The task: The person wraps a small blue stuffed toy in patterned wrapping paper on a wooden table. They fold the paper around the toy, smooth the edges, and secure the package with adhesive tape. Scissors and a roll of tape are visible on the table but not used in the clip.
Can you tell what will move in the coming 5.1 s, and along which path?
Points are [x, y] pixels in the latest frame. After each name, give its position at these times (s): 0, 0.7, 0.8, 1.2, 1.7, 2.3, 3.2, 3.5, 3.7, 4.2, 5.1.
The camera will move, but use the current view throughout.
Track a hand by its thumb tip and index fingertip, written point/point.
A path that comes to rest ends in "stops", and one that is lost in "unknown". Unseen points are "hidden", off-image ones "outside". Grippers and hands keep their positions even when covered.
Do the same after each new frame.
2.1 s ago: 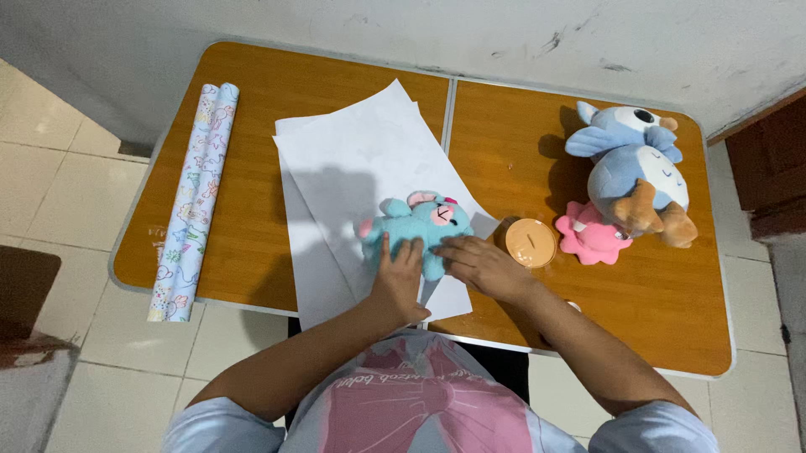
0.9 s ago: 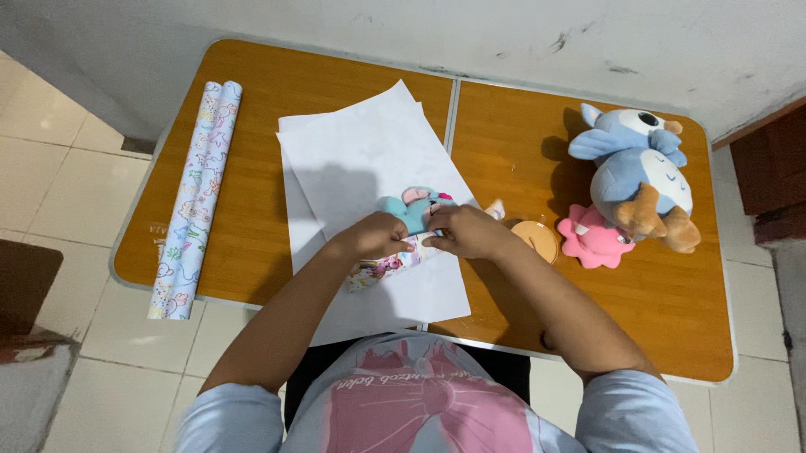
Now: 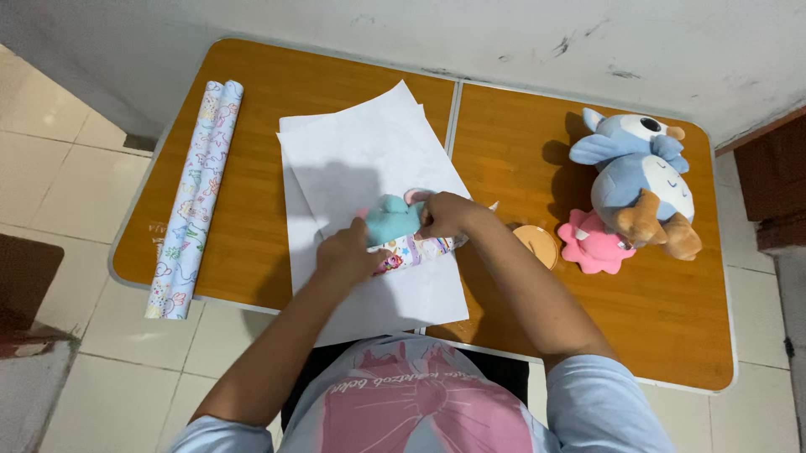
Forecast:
unicorn-patterned wrapping paper sheet: [375, 180] [380, 179] [380, 179] [382, 180] [383, 179] [386, 171] [393, 169] [392, 171] [388, 173] [384, 177] [381, 180]
piece of clear tape: hidden hidden hidden hidden hidden hidden [516, 274] [505, 271] [433, 240] [414, 229] hidden
left hand: [383, 259]/[361, 236] [412, 249]/[407, 239] [412, 247]/[407, 238] [405, 245]/[411, 232] [408, 249]/[412, 234] [409, 253]/[414, 237] [409, 254]/[415, 240] [410, 256]/[415, 242] [408, 254]/[406, 238] [405, 249]/[402, 241] [404, 251]/[400, 242]
right hand: [419, 240]/[430, 233] [421, 238]/[435, 228] [424, 236]/[441, 221] [452, 240]/[455, 225] [448, 230]/[451, 222] [560, 282]/[559, 284] [537, 282]/[527, 276] [515, 279]/[509, 277] [443, 261]/[447, 259] [416, 235]/[421, 233] [421, 239]/[419, 234]

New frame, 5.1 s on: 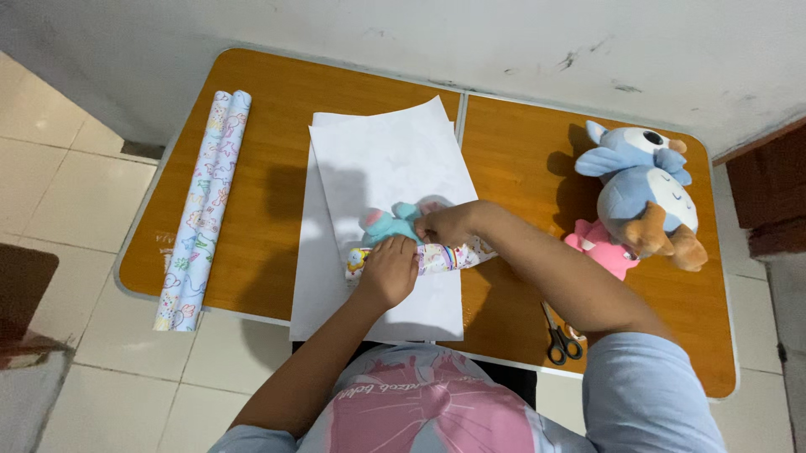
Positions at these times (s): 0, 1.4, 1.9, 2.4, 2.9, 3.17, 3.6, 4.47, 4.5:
unicorn-patterned wrapping paper sheet: [394, 189] [393, 183] [394, 185] [396, 185] [396, 186] [399, 187] [398, 190] [403, 224] [403, 225]
left hand: [416, 259]/[412, 250] [417, 260]/[414, 250] [417, 258]/[413, 249] [427, 295]/[414, 252] [421, 280]/[416, 242] [421, 282]/[415, 245] [418, 281]/[409, 245] [415, 256]/[406, 238] [414, 254]/[406, 238]
right hand: [431, 247]/[429, 242] [426, 252]/[411, 218] [419, 218]/[420, 220] [431, 272]/[407, 206] [439, 273]/[402, 222] [445, 214]/[455, 207] [407, 228]/[419, 222] [437, 274]/[420, 251] [437, 272]/[421, 252]

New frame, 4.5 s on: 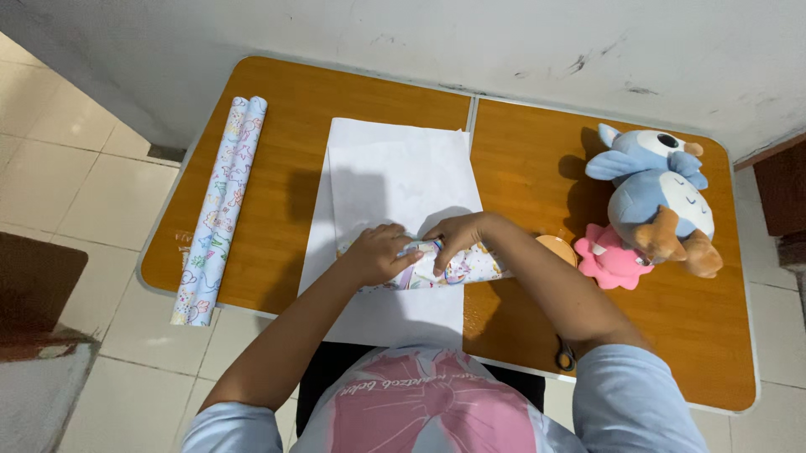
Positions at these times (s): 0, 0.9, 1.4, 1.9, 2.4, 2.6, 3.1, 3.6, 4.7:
unicorn-patterned wrapping paper sheet: [409, 226] [411, 231] [409, 233] [407, 234] [415, 240] [414, 240] [411, 243] [409, 241] [409, 232]
left hand: [419, 255]/[412, 240] [409, 227]/[402, 242] [400, 225]/[399, 233] [398, 220]/[390, 228] [406, 288]/[428, 224] [404, 286]/[424, 226] [400, 284]/[409, 228] [400, 281]/[403, 232] [404, 278]/[408, 217]
right hand: [442, 274]/[428, 254] [435, 277]/[410, 220] [439, 272]/[419, 230] [435, 270]/[416, 238] [438, 269]/[424, 241] [426, 227]/[420, 218] [434, 222]/[430, 219] [428, 212]/[424, 207] [428, 271]/[414, 221]

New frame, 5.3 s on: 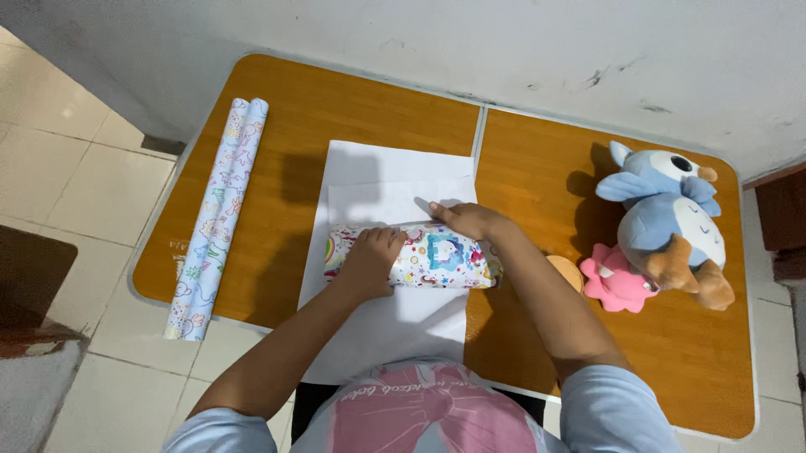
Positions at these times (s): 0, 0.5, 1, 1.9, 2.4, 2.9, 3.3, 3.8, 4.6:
unicorn-patterned wrapping paper sheet: [411, 248] [408, 244] [406, 236] [412, 240] [422, 273] [417, 263] [420, 255] [419, 250] [440, 201]
left hand: [387, 285]/[402, 235] [386, 284]/[399, 232] [411, 264]/[392, 219] [403, 277]/[393, 226] [406, 310]/[402, 256] [417, 279]/[400, 247] [416, 250]/[401, 212] [415, 244]/[387, 235] [407, 198]/[428, 223]
right hand: [432, 205]/[437, 219] [429, 287]/[413, 228] [438, 267]/[414, 228] [421, 191]/[425, 192] [435, 227]/[441, 228] [440, 296]/[435, 240] [439, 273]/[437, 245] [440, 267]/[438, 238] [453, 230]/[431, 231]

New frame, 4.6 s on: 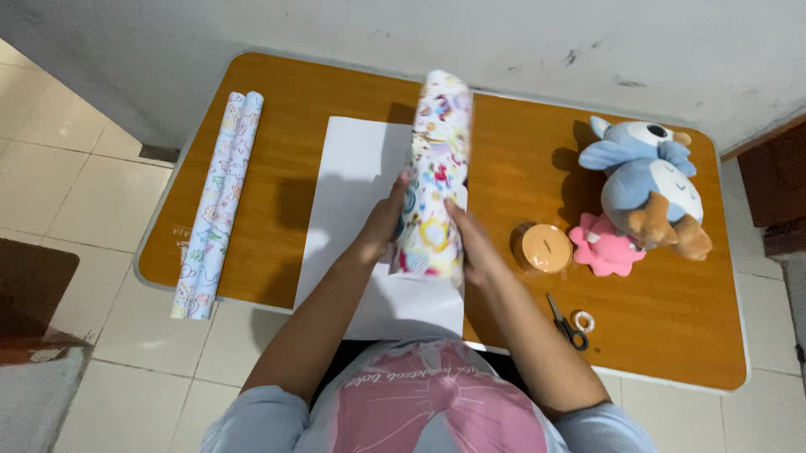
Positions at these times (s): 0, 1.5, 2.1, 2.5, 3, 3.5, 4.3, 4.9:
unicorn-patterned wrapping paper sheet: [435, 179] [489, 201] [446, 195] [439, 197] [458, 298] [432, 201] [428, 202] [433, 208]
left hand: [403, 177]/[425, 203] [449, 245]/[435, 215] [444, 256]/[449, 227] [449, 273]/[451, 240] [446, 268]/[443, 222] [441, 267]/[441, 235] [439, 246]/[432, 222] [441, 249]/[438, 225]
right hand: [449, 204]/[428, 209] [489, 244]/[472, 215] [471, 233]/[491, 198] [466, 246]/[484, 202] [449, 278]/[460, 231] [454, 249]/[476, 209] [449, 254]/[489, 203] [450, 268]/[476, 207]

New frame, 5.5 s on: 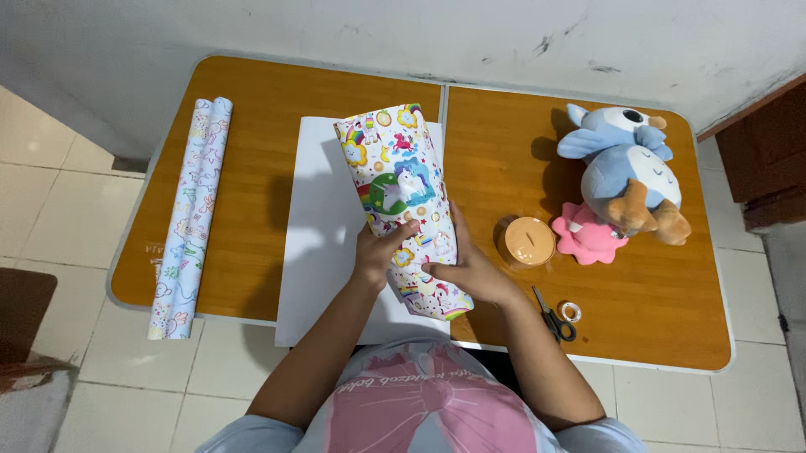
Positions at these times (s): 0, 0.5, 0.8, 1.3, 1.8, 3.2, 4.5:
unicorn-patterned wrapping paper sheet: [403, 209] [407, 210] [414, 217] [437, 228] [453, 220] [461, 228] [461, 231]
piece of clear tape: hidden hidden hidden hidden [533, 271] [536, 255] [470, 241]
left hand: [415, 225]/[406, 209] [415, 234]/[401, 211] [419, 239]/[401, 214] [439, 247]/[426, 217] [458, 243]/[441, 214] [461, 248]/[441, 216] [461, 249]/[438, 209]
right hand: [426, 269]/[453, 203] [427, 271]/[456, 209] [436, 256]/[464, 209] [545, 259]/[555, 241] [553, 272]/[544, 271] [539, 262]/[537, 260] [479, 264]/[477, 253]

